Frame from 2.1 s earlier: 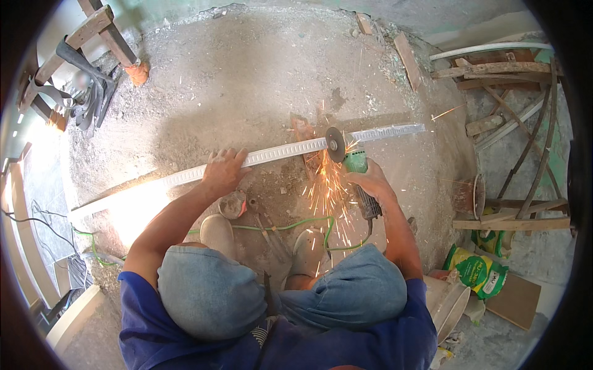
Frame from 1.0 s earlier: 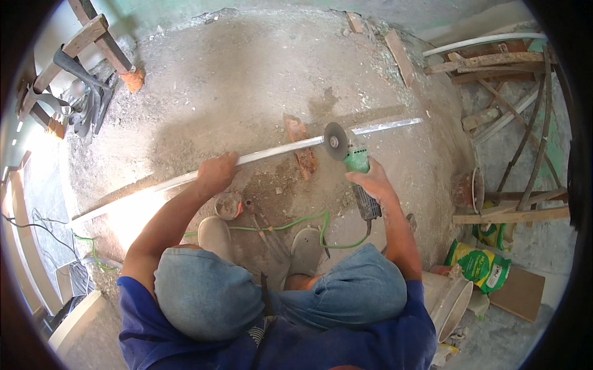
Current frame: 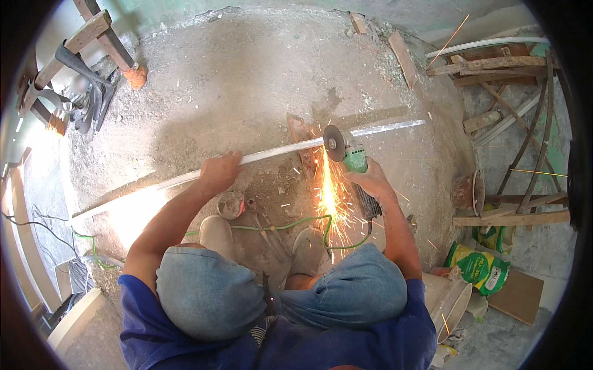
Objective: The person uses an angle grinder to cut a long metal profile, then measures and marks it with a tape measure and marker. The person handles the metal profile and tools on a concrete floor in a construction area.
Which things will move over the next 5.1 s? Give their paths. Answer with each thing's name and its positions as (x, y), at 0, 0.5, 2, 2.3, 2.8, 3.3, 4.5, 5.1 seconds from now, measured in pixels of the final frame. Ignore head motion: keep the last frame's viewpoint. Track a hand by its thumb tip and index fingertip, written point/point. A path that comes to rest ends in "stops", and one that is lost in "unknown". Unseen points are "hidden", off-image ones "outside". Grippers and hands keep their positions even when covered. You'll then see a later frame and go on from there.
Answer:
green angle grinder: (356, 164) (355, 162) (352, 163) (351, 161) (349, 163) (372, 163) (389, 194) (386, 201)
long metal profile: (208, 171) (208, 171) (205, 172) (204, 171) (200, 172) (192, 138) (208, 132) (208, 132)
left hand: (242, 168)/(235, 161) (240, 168)/(235, 161) (231, 170)/(237, 153) (230, 171)/(238, 153) (231, 170)/(238, 154) (247, 153)/(246, 120) (257, 149)/(279, 131) (259, 170)/(271, 151)
right hand: (347, 177)/(354, 166) (348, 175)/(355, 163) (346, 175)/(352, 162) (344, 174)/(350, 159) (344, 176)/(351, 162) (367, 165)/(366, 163) (396, 193)/(385, 191) (393, 200)/(391, 206)

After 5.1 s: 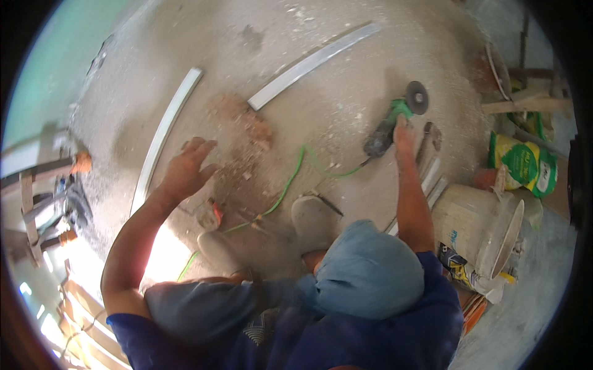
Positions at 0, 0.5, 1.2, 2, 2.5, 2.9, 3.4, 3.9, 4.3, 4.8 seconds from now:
short metal profile piece: (312, 61) (312, 61) (312, 61) (312, 61) (322, 61) (334, 63) (301, 1) (228, 19) (240, 4) (271, 1)
orange tape measure: (209, 216) (213, 216) (235, 210) (209, 237) (192, 221) (181, 213) (118, 191) (151, 207) (164, 197) (167, 193)
left hand: (215, 169)/(215, 142) (221, 227)/(220, 190) (237, 225)/(226, 162) (230, 210)/(230, 217) (201, 191)/(208, 200) (188, 176)/(197, 187) (116, 122)/(137, 136) (148, 135)/(171, 149) (169, 132)/(187, 147) (179, 142)/(186, 155)
right hand: (402, 116)/(405, 121) (353, 122)/(356, 110) (245, 198)/(243, 187) (342, 81)/(337, 91) (322, 51)/(352, 53) (338, 51)/(336, 49) (278, 18)/(291, 3) (207, 62)/(221, 33) (214, 53)/(223, 32) (255, 2)/outside

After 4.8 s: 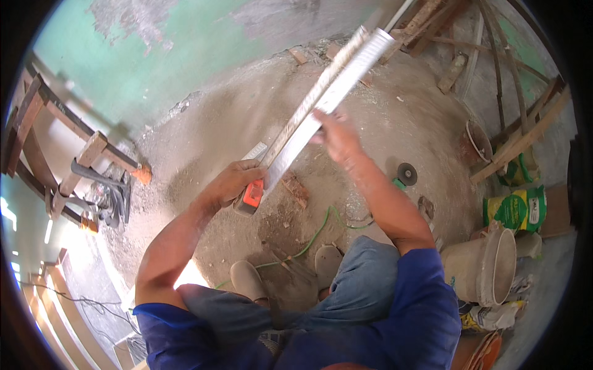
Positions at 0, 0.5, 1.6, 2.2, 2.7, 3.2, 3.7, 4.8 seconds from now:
short metal profile piece: (322, 109) (334, 128) (301, 131) (336, 124) (340, 125) (338, 128) stops
orange tape measure: (250, 195) (241, 193) (251, 190) (238, 207) (234, 202) (233, 202) (231, 202) hidden
left hand: (263, 172)/(263, 183) (253, 165)/(255, 177) (263, 158)/(266, 174) (259, 181)/(258, 191) (252, 181)/(254, 186) stops
right hand: (316, 109)/(316, 107) (325, 132)/(327, 129) (289, 147)/(291, 139) (344, 112)/(342, 108) (349, 110)/(345, 109) (348, 113)/(344, 111) stops

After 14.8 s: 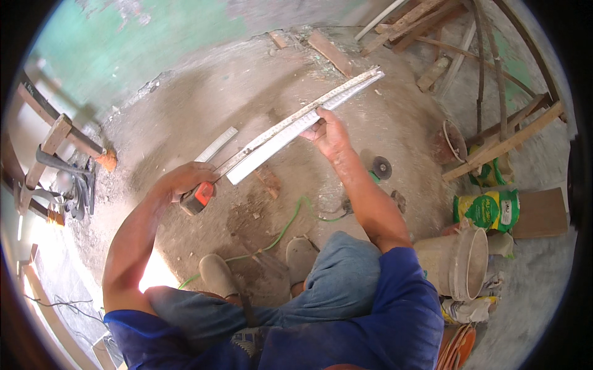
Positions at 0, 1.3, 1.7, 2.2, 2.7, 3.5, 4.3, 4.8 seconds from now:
short metal profile piece: (306, 122) (316, 132) (322, 175) (315, 189) stops
orange tape measure: (198, 197) (203, 198) (206, 232) (215, 239) stops
left hand: (217, 176)/(217, 182) (223, 178)/(224, 185) (226, 211)/(225, 220) (234, 222)/(234, 230) stops
right hand: (318, 109)/(311, 108) (331, 119)/(323, 117) (343, 161)/(333, 157) (333, 177)/(324, 174) stops

